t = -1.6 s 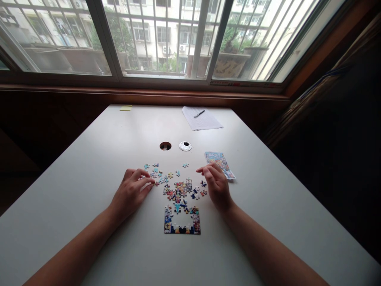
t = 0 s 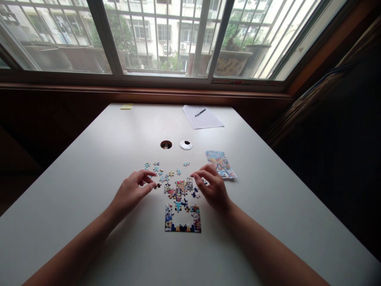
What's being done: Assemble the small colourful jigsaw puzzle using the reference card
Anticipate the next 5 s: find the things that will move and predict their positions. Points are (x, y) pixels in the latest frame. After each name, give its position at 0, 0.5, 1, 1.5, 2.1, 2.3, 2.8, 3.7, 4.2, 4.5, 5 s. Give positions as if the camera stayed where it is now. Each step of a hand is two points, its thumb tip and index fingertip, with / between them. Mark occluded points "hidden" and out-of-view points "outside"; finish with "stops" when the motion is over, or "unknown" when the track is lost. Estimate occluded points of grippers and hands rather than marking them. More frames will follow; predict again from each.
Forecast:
dark multicoloured jigsaw piece: (158, 186) (171, 197) (174, 194) (172, 188) stops
left hand: (156, 183)/(156, 176) (168, 194)/(168, 185) (168, 193)/(169, 187) (162, 194)/(170, 189) (164, 197)/(173, 190) (165, 197)/(173, 190) (165, 197)/(173, 190) (165, 197)/(173, 188) (164, 198)/(173, 189) (164, 197)/(173, 190) (163, 195)/(172, 190)
right hand: (196, 175)/(192, 178) (178, 199)/(175, 196) (180, 199)/(178, 198) (182, 188)/(181, 187) (178, 187)/(178, 187) (178, 187)/(178, 187) (178, 186)/(178, 187) (179, 192)/(175, 190) stops

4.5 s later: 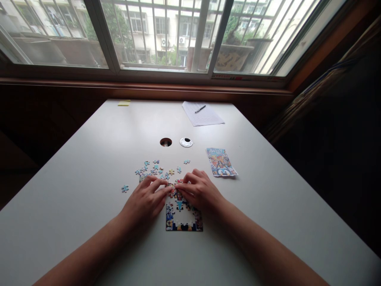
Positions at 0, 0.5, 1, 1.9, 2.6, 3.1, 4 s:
left hand: (165, 196)/(174, 188) (163, 193)/(173, 188) (160, 192)/(170, 186) (163, 194)/(172, 188) (152, 186)/(159, 188) (153, 187)/(160, 190) (155, 188)/(164, 191)
right hand: (180, 191)/(176, 188) (180, 190)/(176, 189) (182, 189)/(176, 186) (182, 190)/(175, 187) (201, 169)/(195, 168) (199, 171)/(193, 170) (185, 189)/(179, 187)

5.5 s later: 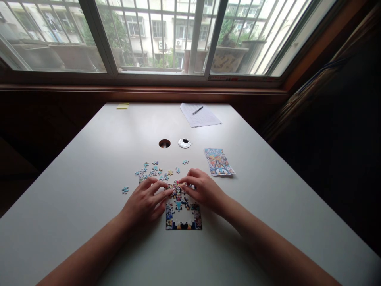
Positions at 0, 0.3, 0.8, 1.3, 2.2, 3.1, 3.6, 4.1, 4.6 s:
dark multicoloured jigsaw piece: (171, 186) (171, 185) (171, 186) (171, 186) (170, 186) (170, 186) (170, 186) (170, 187) (174, 178)
right hand: (182, 186)/(178, 184) (176, 187)/(172, 185) (175, 186)/(170, 186) (176, 187)/(170, 186) (175, 186)/(170, 185) (174, 187)/(170, 185) (173, 187)/(170, 187) (172, 186)/(171, 187) (176, 178)/(176, 177)

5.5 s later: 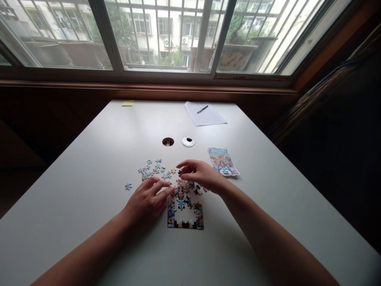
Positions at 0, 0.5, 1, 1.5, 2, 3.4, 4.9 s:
dark multicoloured jigsaw piece: (180, 173) (176, 182) (175, 188) (174, 187) (173, 186) stops
left hand: (166, 197)/(176, 190) (163, 192)/(173, 184) (166, 191)/(172, 189) (164, 189)/(169, 187) (164, 188)/(169, 186) (167, 191)/(171, 189) (164, 189)/(170, 185)
right hand: (182, 177)/(177, 170) (180, 182)/(176, 182) (177, 188)/(176, 184) (178, 189)/(177, 188) (178, 184)/(178, 187) (178, 183)/(179, 186) (181, 172)/(183, 176)

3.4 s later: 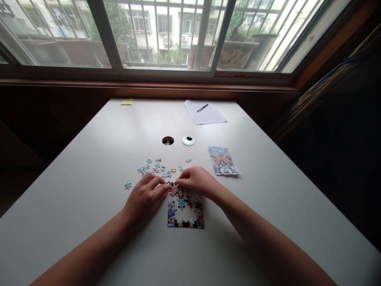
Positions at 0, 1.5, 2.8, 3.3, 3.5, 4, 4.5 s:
left hand: (167, 190)/(171, 188) (164, 188)/(170, 184) (153, 177)/(157, 180) (161, 184)/(169, 177) (162, 186)/(172, 176) (159, 184)/(167, 174) (158, 184)/(168, 177)
right hand: (178, 182)/(179, 185) (181, 171)/(183, 175) (227, 163)/(224, 166) (219, 169)/(215, 170) (212, 172)/(207, 172) (191, 176)/(189, 177) (174, 171)/(173, 168)

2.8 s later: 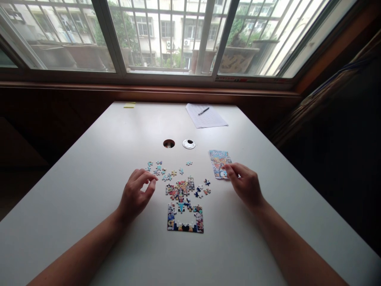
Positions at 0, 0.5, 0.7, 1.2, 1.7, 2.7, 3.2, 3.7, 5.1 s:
yellow and blue jigsaw piece: (174, 173) (174, 173) (174, 173) (174, 173) (174, 173) (174, 179) (175, 182) (175, 183) (175, 186)
left hand: (154, 180)/(157, 183) (161, 187)/(169, 180) (163, 188)/(173, 179) (159, 187)/(168, 177) (159, 187)/(168, 180) (163, 198)/(176, 196) (167, 198)/(176, 196) (168, 200)/(177, 196) (159, 190)/(168, 190)
right hand: (227, 167)/(224, 171) (219, 173)/(215, 173) (213, 176)/(208, 175) (191, 180)/(190, 181) (175, 174)/(173, 171) (175, 177)/(173, 176) (177, 180)/(173, 182) (176, 181)/(174, 180) (224, 171)/(218, 174)

